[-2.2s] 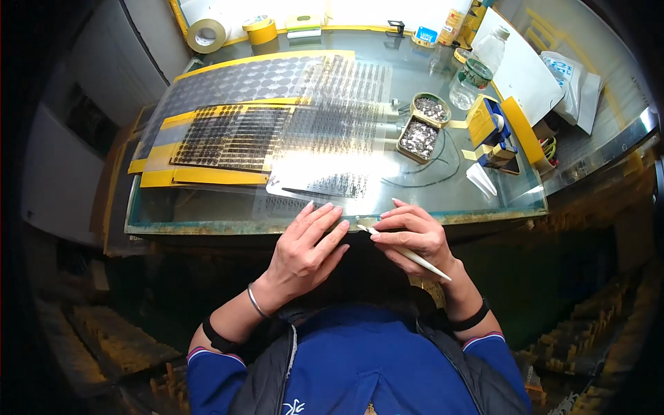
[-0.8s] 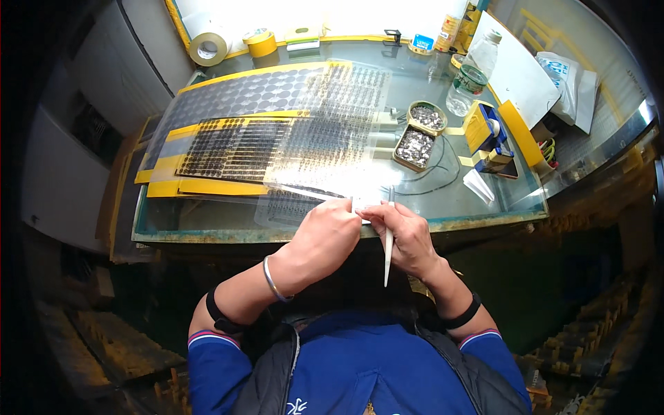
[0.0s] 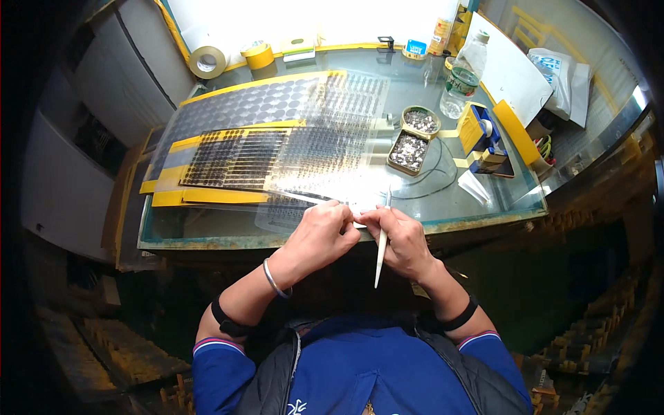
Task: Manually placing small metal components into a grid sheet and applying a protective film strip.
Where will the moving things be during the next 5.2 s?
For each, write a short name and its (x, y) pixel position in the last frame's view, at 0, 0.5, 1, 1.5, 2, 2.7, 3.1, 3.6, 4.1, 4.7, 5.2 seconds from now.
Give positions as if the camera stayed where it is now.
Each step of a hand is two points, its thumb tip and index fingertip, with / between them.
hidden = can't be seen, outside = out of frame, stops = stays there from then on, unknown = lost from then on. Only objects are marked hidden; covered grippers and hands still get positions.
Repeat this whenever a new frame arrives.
white-handled craft knife: (383, 241) (384, 241) (382, 240) (409, 234) (412, 225) (408, 235) (407, 238) (413, 231) (484, 233) (522, 259) (529, 251)
clear film sheet with fine grid print: (326, 147) (326, 142) (330, 139) stops
left hand: (352, 227)/(347, 224) (352, 231)/(343, 222) (343, 211)/(336, 210) (343, 219)/(342, 203) (334, 215)/(340, 208) (352, 223)/(357, 214) (353, 223)/(360, 216) (343, 215)/(356, 219) (383, 175)/(381, 176) (385, 145)/(388, 139) (284, 179)/(256, 156)
right hand: (366, 227)/(365, 218) (359, 235)/(365, 218) (354, 236)/(364, 219) (359, 228)/(372, 206) (364, 217)/(384, 206) (359, 224)/(384, 216) (360, 226)/(385, 221) (366, 221)/(391, 215) (457, 212)/(473, 217) (516, 233)/(522, 242) (532, 231)/(533, 234)

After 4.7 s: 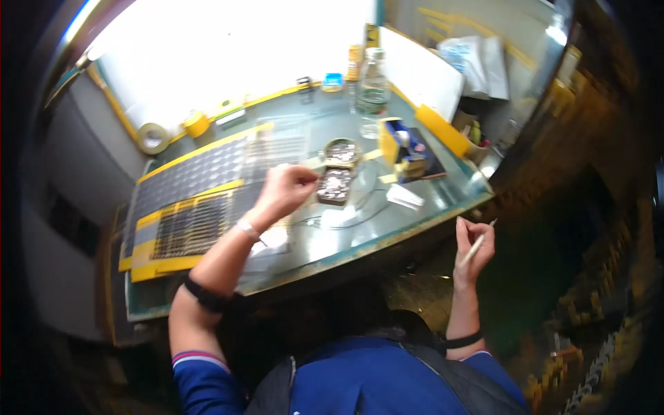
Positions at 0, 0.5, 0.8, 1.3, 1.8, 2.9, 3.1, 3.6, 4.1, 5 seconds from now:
white-handled craft knife: (476, 245) (486, 234) (458, 238) (354, 233) (360, 225) (331, 172) (352, 184) (347, 257) (330, 277) (322, 291)
clear film sheet with fine grid print: (272, 182) (270, 186) (262, 195) (263, 204) (197, 192) (192, 182) stops
film sheet with dark circle grid: (207, 222) (207, 222) (207, 222) (207, 222) (207, 222) (206, 239) (207, 239) (218, 239) stops
round tin of small metal pieces: (341, 153) (341, 153) (341, 153) (341, 153) (341, 153) (312, 169) (323, 189) stops
rectangular tin of small metal pieces: (334, 186) (334, 186) (334, 186) (334, 186) (334, 186) (333, 162) stops
left hand: (311, 185)/(313, 179) (235, 238)/(208, 223) (238, 252)/(213, 229) (229, 254)/(219, 251) (163, 213)/(163, 210) (283, 290)/(278, 281) (273, 286)/(253, 270) (280, 281)/(280, 275) unknown
right hand: (462, 223)/(471, 229) (482, 215)/(484, 217) (446, 215)/(450, 213) (325, 228)/(327, 221) (334, 214)/(336, 205) (333, 174)/(324, 172) (351, 177)/(343, 179) (332, 254)/(321, 232) (309, 276)/(301, 270) (305, 280)/(295, 277)

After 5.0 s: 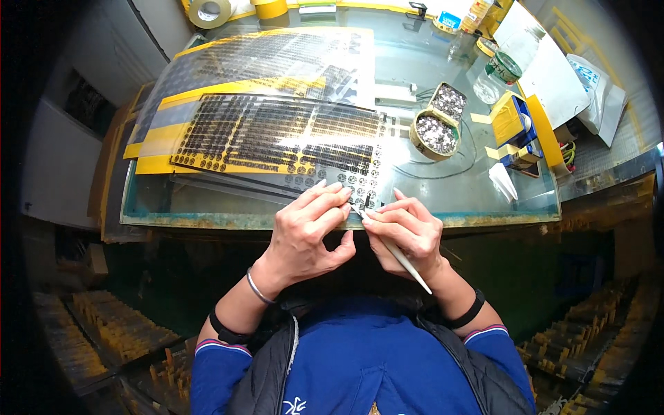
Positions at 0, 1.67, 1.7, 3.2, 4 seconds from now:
white-handled craft knife: (393, 250) (397, 219) (397, 219) (440, 223) (432, 234)
left hand: (349, 231)/(348, 210) (360, 208)/(354, 203) (359, 206)/(354, 201) (375, 211)/(378, 200) (382, 211)/(386, 200)
right hand: (373, 228)/(368, 223) (375, 202)/(376, 193) (375, 202)/(376, 194) (394, 205)/(413, 195) (387, 214)/(414, 217)

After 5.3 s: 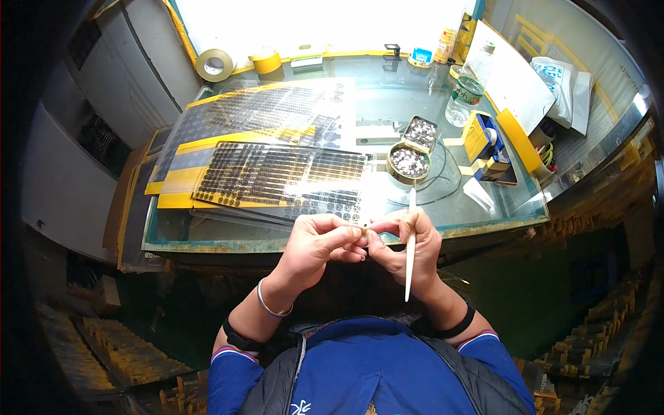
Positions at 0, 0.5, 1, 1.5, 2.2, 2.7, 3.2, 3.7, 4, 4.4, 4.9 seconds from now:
white-handled craft knife: (411, 242) (475, 237) (510, 258) (532, 262) (449, 266) (403, 263) (392, 272) (413, 248) (396, 245) stops
left hand: (354, 227)/(360, 231) (374, 190)/(376, 196) (400, 152)/(397, 150) (367, 175)/(371, 167) (349, 266)/(352, 237) (351, 260)/(353, 233) (349, 256)/(354, 239) (352, 239)/(351, 234) (355, 234)/(352, 229) (354, 231)/(357, 224) (347, 231)/(356, 225)
right hand: (367, 235)/(399, 235) (445, 216)/(466, 225) (493, 235)/(504, 248) (531, 242)/(534, 251) (436, 251)/(425, 233) (380, 254)/(377, 246) (376, 258)/(373, 252) (385, 232)/(389, 225) (375, 225)/(370, 214) (375, 229)/(375, 221) (374, 229)/(375, 221)

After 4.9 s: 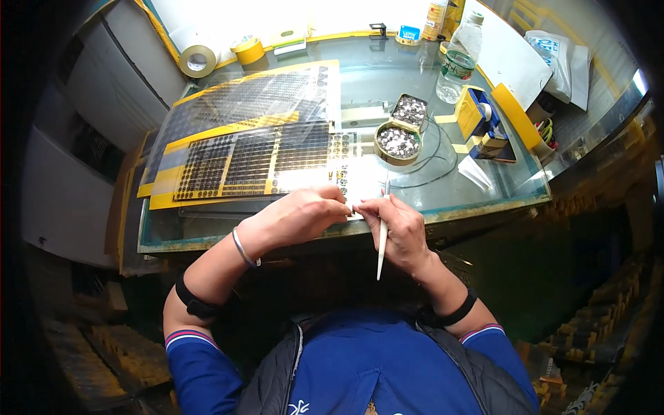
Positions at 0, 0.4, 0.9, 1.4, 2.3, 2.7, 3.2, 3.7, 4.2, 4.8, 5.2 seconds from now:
white-handled craft knife: (383, 230) (382, 231) (382, 231) (382, 231) (405, 229) (409, 226) (405, 235) (401, 239) (405, 235) (414, 225) (418, 214)
left hand: (335, 219)/(345, 212) (333, 224)/(334, 218) (340, 220)/(343, 212) (348, 218)/(349, 209) (344, 214)/(351, 212) (345, 220)/(347, 211) (355, 219)/(357, 205) (355, 218)/(361, 211) (352, 214)/(360, 209) (357, 217)/(365, 211) (350, 212)/(358, 218)
right hand: (364, 215)/(364, 207) (365, 215)/(365, 207) (364, 215)/(365, 207) (364, 215)/(364, 207) (359, 216)/(371, 202) (363, 214)/(379, 199) (362, 219)/(379, 211) (361, 222)/(379, 220) (363, 219)/(386, 220) (369, 216)/(391, 210) (378, 215)/(396, 207)

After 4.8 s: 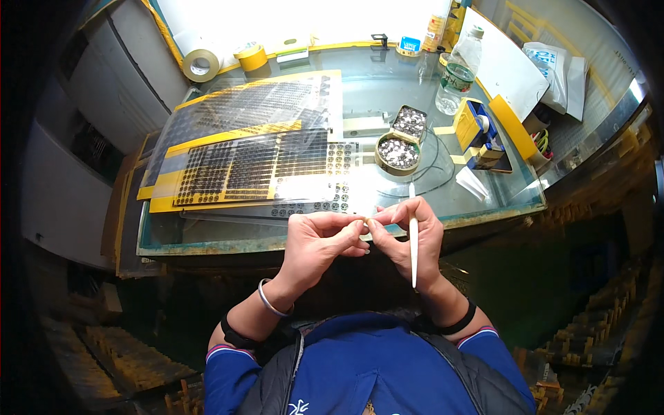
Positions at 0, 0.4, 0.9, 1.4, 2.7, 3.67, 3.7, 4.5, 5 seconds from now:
white-handled craft knife: (414, 232) (418, 222) (531, 252) (530, 243) hidden (423, 155) stops
folded white tissue: (472, 184) (472, 184) (472, 184) (472, 184) (492, 117) (476, 33) (477, 34) (508, 29) (464, 35)
clear plastic bottle with green label: (459, 74) (459, 74) (459, 74) (459, 74) (459, 74) (459, 77) (460, 77) (475, 58) (450, 72)
left hand: (359, 225)/(366, 219) (352, 219)/(359, 225) (339, 224)/(349, 225) (331, 230)/(339, 233) (324, 254)/(332, 257) (310, 255)/(319, 257) (311, 256)/(319, 257) (326, 260)/(335, 263) (339, 231)/(351, 237)
right hand: (370, 224)/(391, 218) (379, 223)/(396, 215) (519, 220)/(528, 226) (528, 226)/(533, 226) (499, 126)/(493, 112) (468, 40)/(478, 34) (466, 40)/(477, 34) (496, 30)/(506, 21) (475, 55)/(467, 39)

